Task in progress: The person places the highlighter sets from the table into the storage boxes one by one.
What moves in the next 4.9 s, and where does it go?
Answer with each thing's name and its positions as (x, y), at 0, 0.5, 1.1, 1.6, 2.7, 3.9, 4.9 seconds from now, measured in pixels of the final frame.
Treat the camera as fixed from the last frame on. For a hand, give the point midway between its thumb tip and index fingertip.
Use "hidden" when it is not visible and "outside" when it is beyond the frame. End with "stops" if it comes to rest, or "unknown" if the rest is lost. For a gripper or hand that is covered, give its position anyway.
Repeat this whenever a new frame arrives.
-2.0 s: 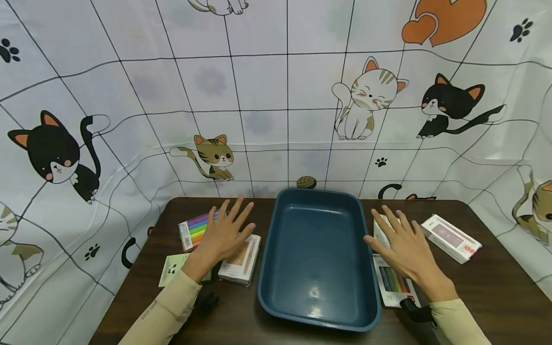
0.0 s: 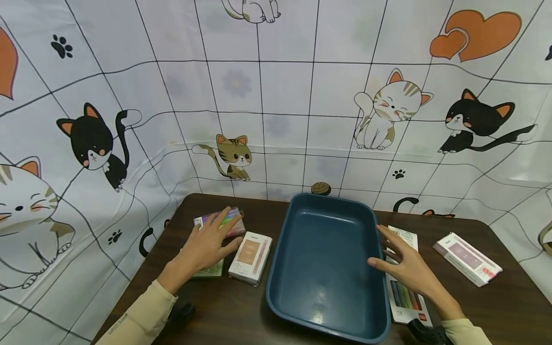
left hand: (238, 226) (216, 234) (202, 243) (193, 248) (188, 252) (185, 256) (183, 258)

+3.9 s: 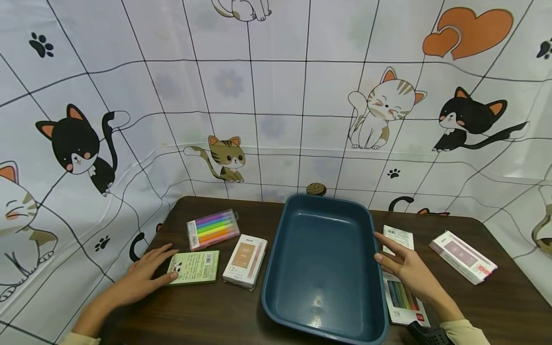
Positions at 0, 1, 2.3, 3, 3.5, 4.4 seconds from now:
light green panda highlighter box: (193, 267) (189, 268) (189, 270) (192, 261) (203, 252) (221, 252)
left hand: (177, 261) (175, 263) (170, 260) (174, 251) (183, 241) (198, 240)

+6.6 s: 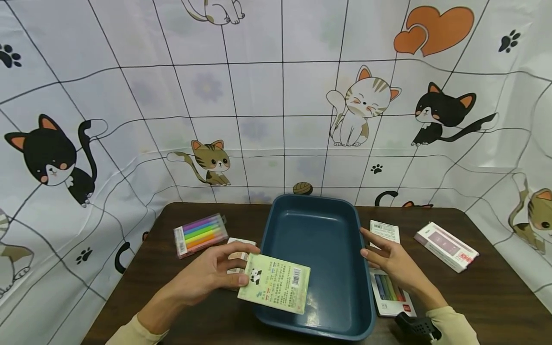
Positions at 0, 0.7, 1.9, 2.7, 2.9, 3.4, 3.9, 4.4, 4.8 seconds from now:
light green panda highlighter box: (274, 284) (294, 291) (309, 292) (299, 297) stops
left hand: (250, 265) (271, 270) (291, 273) (290, 260) (289, 257) (279, 247) (269, 239) (254, 239) (246, 240)

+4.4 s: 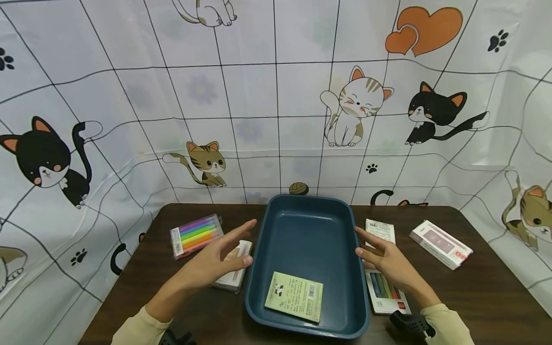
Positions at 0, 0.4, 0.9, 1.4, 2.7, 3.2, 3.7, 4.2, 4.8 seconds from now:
left hand: (249, 239) (241, 240) (235, 240) (234, 239) (231, 249) (227, 255) (230, 261) (232, 261) (233, 267)

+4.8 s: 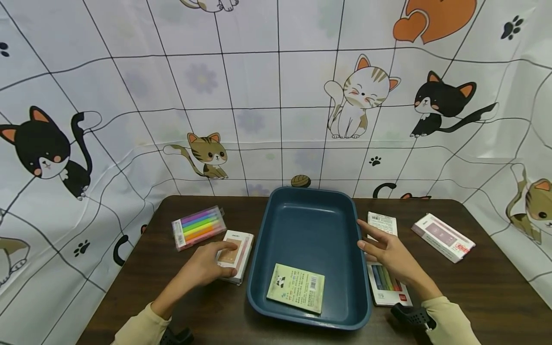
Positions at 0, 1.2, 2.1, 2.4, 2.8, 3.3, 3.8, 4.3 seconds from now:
white and peach highlighter box: (233, 256) (236, 254) (235, 254) (235, 254) (235, 254) (234, 253) (232, 247) (230, 241)
left hand: (235, 259) (235, 260) (234, 260) (235, 259) (233, 256) (231, 254) (230, 248) (227, 240)

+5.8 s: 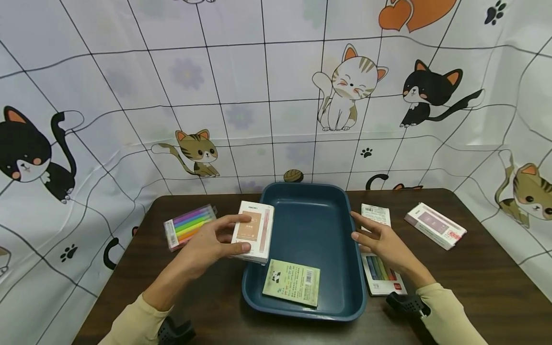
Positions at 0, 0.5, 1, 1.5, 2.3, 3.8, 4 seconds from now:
white and peach highlighter box: (253, 231) (265, 235) (275, 233) (284, 233) (295, 235) (311, 260) (311, 260)
left hand: (247, 232) (260, 236) (269, 235) (278, 236) (290, 238) (296, 229) (293, 227)

